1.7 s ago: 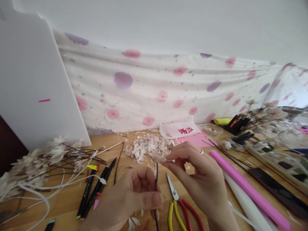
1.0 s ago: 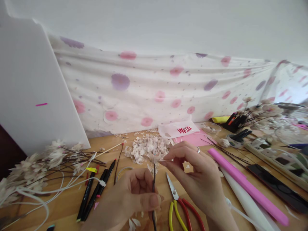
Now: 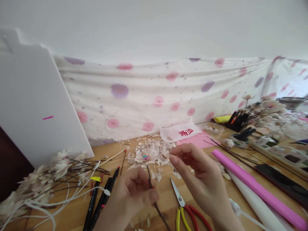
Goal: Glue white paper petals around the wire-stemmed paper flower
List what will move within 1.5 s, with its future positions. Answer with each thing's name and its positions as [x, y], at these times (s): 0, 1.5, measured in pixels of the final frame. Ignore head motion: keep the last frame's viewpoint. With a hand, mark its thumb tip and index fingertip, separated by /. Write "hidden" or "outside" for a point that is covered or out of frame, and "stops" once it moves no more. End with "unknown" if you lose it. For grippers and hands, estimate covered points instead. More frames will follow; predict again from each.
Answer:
white paper flower on a wire stem: [147, 164] [148, 181]
left hand: [161, 191]/[151, 189] [143, 173]/[147, 180]
right hand: [170, 156]/[169, 158] [169, 155]/[167, 178]

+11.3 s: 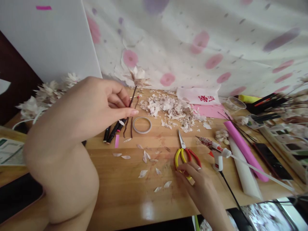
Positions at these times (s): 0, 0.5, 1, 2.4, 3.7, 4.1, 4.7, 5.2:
white paper flower on a wire stem: hidden hidden [139, 88] [146, 73] [220, 71] [228, 81] [223, 82] [223, 89]
white paper petal: [117, 155] [117, 155] [117, 155] [170, 103] [243, 100] [247, 115] [244, 98] [233, 94]
right hand: [179, 172]/[174, 173] [162, 157]/[159, 159] [158, 152]/[155, 154] [173, 97]/[168, 110] [239, 109]/[258, 85] [249, 112]/[248, 114] [253, 98]/[273, 101] [244, 88]/[247, 94]

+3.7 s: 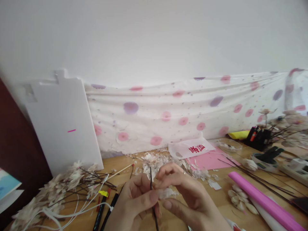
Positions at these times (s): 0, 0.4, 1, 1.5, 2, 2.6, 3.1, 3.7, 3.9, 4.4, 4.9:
white paper flower on a wire stem: [151, 169] [158, 173] [156, 174] [159, 178] [159, 179] [159, 180] [160, 180] [156, 177] [154, 176] [158, 196] [158, 193]
white paper petal: [164, 193] [172, 206] [172, 185] [168, 179] [167, 177] [166, 176] [166, 175] hidden hidden hidden hidden
left hand: [159, 191]/[153, 195] [167, 201]/[159, 203] [166, 197]/[158, 203] [169, 207]/[158, 209] [168, 212]/[160, 211] [169, 212]/[161, 215] [170, 211]/[162, 211] [167, 211]/[160, 212] [162, 190]/[157, 195] [152, 184]/[157, 190] [148, 182]/[156, 187]
right hand: [162, 202]/[158, 188] [166, 206]/[165, 209] [177, 184]/[180, 191] [171, 175]/[172, 181] [169, 175]/[170, 179] [170, 175]/[169, 180] [170, 173]/[169, 177] [175, 174]/[177, 173] [183, 168]/[173, 181] [180, 170]/[164, 176] [180, 173]/[167, 178]

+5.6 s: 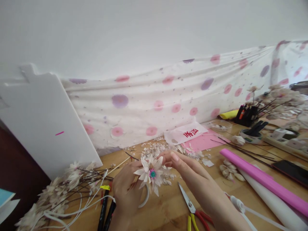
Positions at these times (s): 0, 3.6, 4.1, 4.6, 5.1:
white paper flower on a wire stem: [152, 174] [172, 192] [172, 195] [172, 197] [169, 194]
white hot glue gun with red pattern: [235, 203] hidden hidden hidden outside
left hand: [143, 169]/[149, 171] outside outside outside outside

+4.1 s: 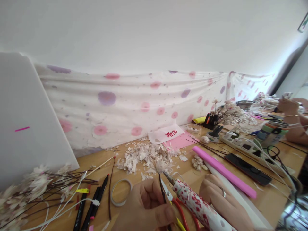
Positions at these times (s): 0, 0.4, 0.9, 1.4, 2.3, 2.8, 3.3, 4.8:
white paper flower on a wire stem: [159, 175] [160, 175] [158, 173] [141, 161] [99, 151] hidden hidden [88, 153]
white hot glue gun with red pattern: hidden hidden [201, 208] [197, 184] stops
left hand: [178, 210]/[173, 206] [178, 207]/[170, 205] [173, 207]/[166, 210] [150, 181]/[143, 187] [113, 165]/[105, 165] unknown

